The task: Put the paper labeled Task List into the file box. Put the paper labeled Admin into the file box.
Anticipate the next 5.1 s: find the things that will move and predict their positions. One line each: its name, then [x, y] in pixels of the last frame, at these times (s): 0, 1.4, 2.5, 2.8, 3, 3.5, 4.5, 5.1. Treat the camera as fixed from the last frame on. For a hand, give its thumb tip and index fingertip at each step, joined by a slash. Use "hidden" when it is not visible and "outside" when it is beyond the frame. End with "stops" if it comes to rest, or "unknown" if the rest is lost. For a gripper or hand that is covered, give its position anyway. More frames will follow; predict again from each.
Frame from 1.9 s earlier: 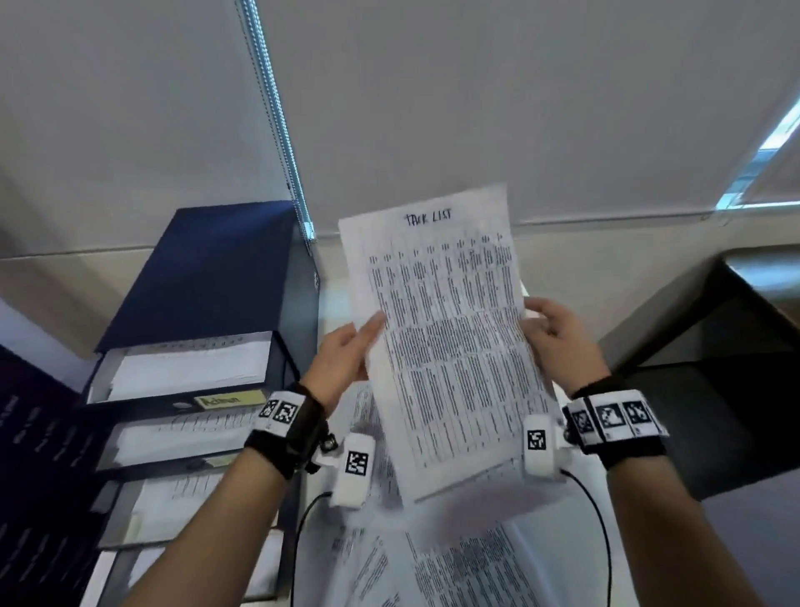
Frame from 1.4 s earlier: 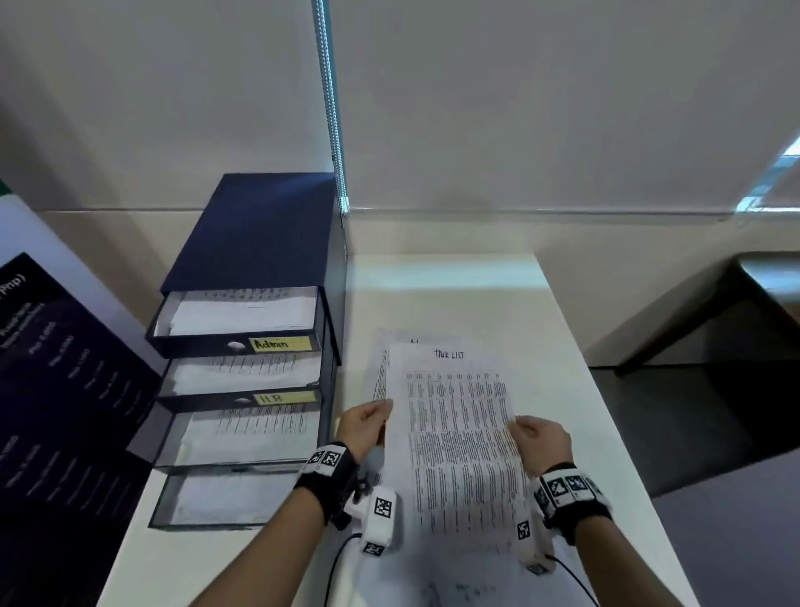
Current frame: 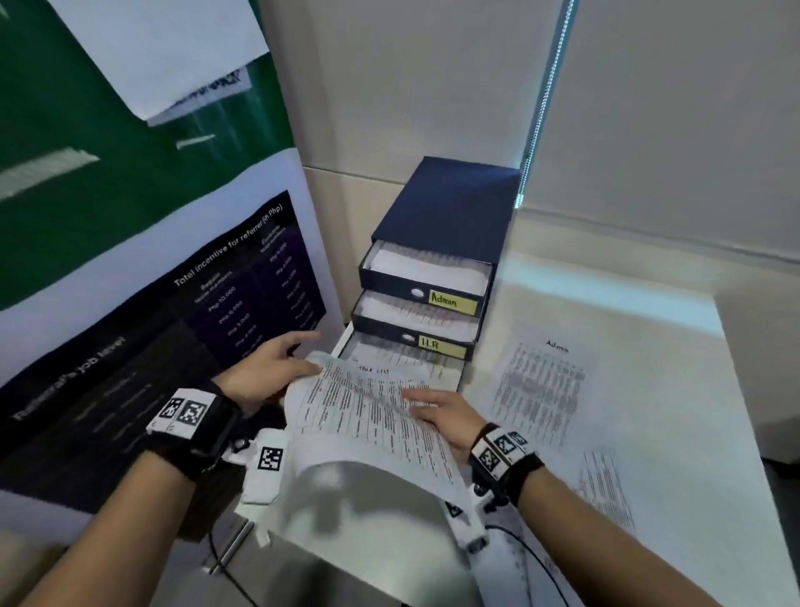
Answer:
paper labeled Task List: [369, 419] [410, 357] [423, 359] stops
stack of papers labeled Admin: [540, 388] [536, 386] [594, 494] [570, 491] [585, 476] [720, 417] [656, 291] [567, 371]
left hand: [319, 369]/[323, 338] [431, 378]/[419, 390] [549, 455]/[513, 419] [564, 447]/[528, 424] [589, 433]/[572, 412] [566, 479]/[536, 452] [557, 329]/[511, 278] [518, 340]/[514, 340]
right hand: [408, 412]/[397, 396] [554, 411]/[582, 424] [622, 528]/[665, 507] [606, 526]/[633, 489] [604, 487]/[638, 479] [765, 446]/[770, 438] [641, 357]/[645, 369] [601, 375]/[609, 368]

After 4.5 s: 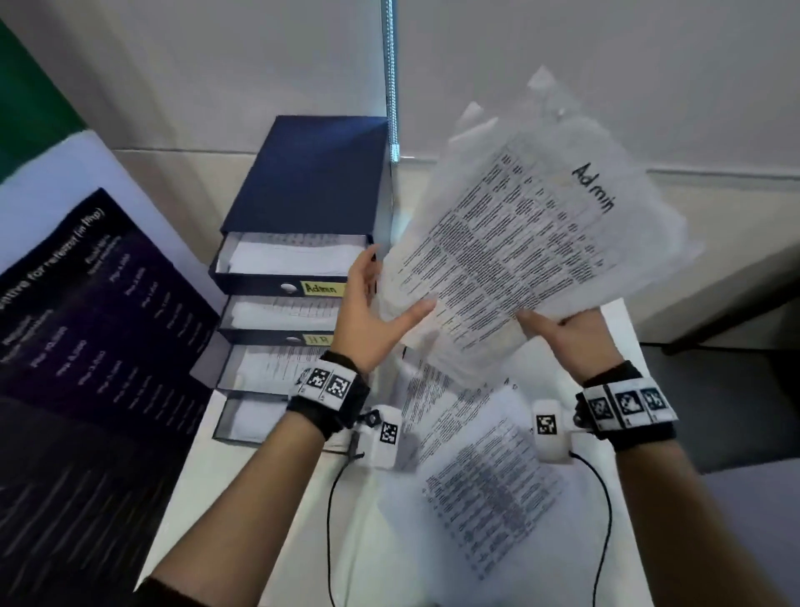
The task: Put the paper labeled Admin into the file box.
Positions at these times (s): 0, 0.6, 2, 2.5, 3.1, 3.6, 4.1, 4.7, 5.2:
stack of papers labeled Admin: [525, 238] [459, 339] [286, 251] [300, 253] [292, 255] stops
stack of papers labeled H.R: [485, 488] [485, 488] [485, 488] [485, 488] [481, 479] [481, 479] [481, 466] [489, 344] [401, 270]
left hand: [430, 305]/[378, 253] [400, 321]/[400, 319] [264, 278]/[265, 272] [307, 255]/[303, 280] [455, 431]/[450, 397] [453, 440]/[433, 389] [469, 435]/[450, 407] [459, 348]/[448, 347] [314, 297]/[294, 256]
right hand: [522, 312]/[528, 322] [489, 337]/[497, 327] [330, 266]/[329, 264] [432, 305]/[430, 297] [524, 443]/[529, 435] [519, 430]/[535, 412] [516, 417]/[529, 417] [516, 365]/[528, 349] [446, 271]/[479, 217]

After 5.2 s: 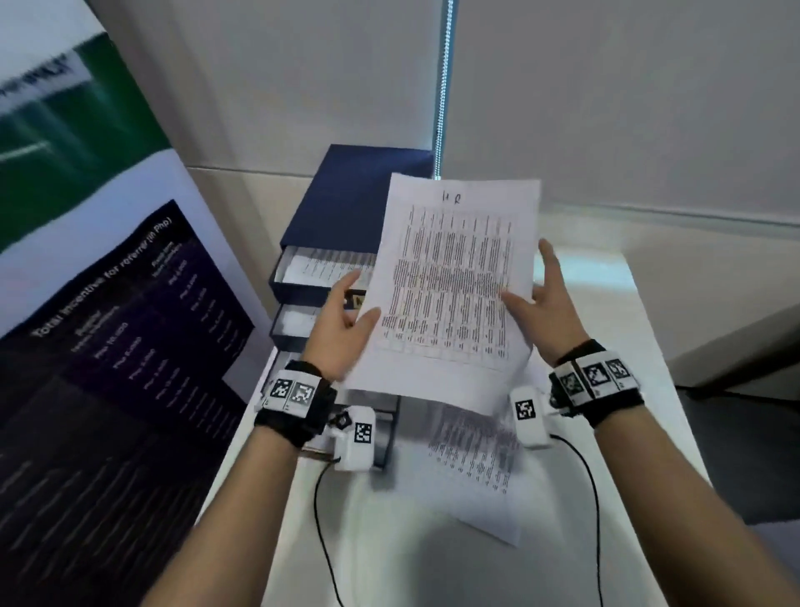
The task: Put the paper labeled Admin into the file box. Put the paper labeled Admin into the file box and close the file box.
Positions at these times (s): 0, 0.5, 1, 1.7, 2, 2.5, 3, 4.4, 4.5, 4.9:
stack of papers labeled H.R: [448, 290] [295, 379] [337, 338] [327, 331] [327, 331] [327, 331] [327, 331] [327, 331] [327, 331] hidden
stack of papers labeled Admin: [465, 457] [465, 457] [465, 457] [474, 433] [478, 435] [509, 464] [492, 487] [525, 325] [502, 301] [350, 310]
left hand: [371, 309]/[355, 270] [232, 364]/[236, 330] [285, 344]/[287, 332] [426, 332]/[423, 344] [456, 395]/[443, 377] [493, 398]/[479, 398] [479, 393]/[470, 404] [472, 283]/[483, 278] [447, 262]/[449, 251] [284, 292]/[280, 260]
right hand: [498, 292]/[530, 245] [359, 383]/[345, 366] [375, 373]/[371, 370] [496, 400]/[525, 399] [498, 427]/[536, 408] [530, 457]/[559, 441] [547, 463]/[555, 452] [569, 323]/[570, 314] [555, 288]/[557, 273] [404, 283]/[405, 241]

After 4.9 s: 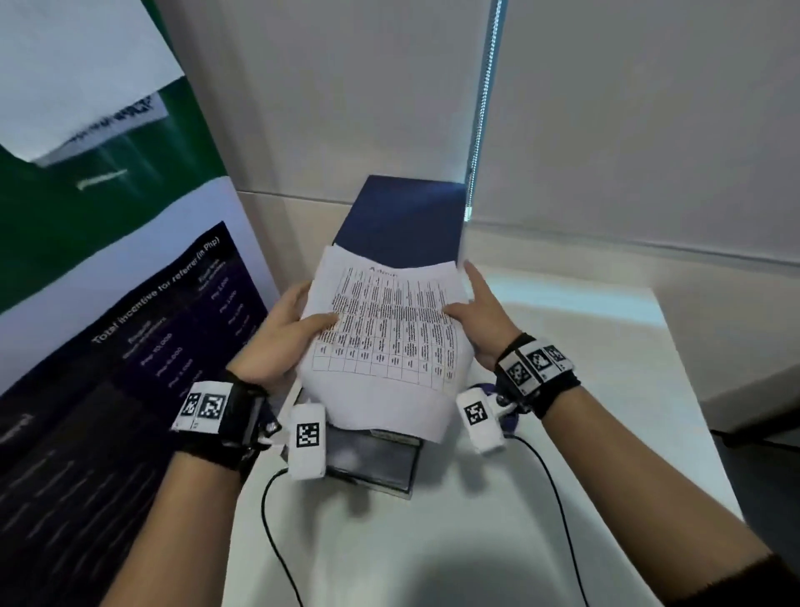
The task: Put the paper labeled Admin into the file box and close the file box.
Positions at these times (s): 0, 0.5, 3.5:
stack of papers labeled Admin: [388, 335] [367, 323] hidden
blue drawer labeled H.R: [365, 362] [365, 362] [386, 307]
blue drawer labeled Task List: [353, 406] [353, 406] [389, 321]
blue drawer labeled I.T: [369, 462] [369, 462] [397, 326]
left hand: [331, 316]/[328, 285] [308, 333]/[310, 320] [356, 279]/[352, 322]
right hand: [442, 312]/[444, 273] [417, 311]/[417, 307] [428, 267]/[427, 256]

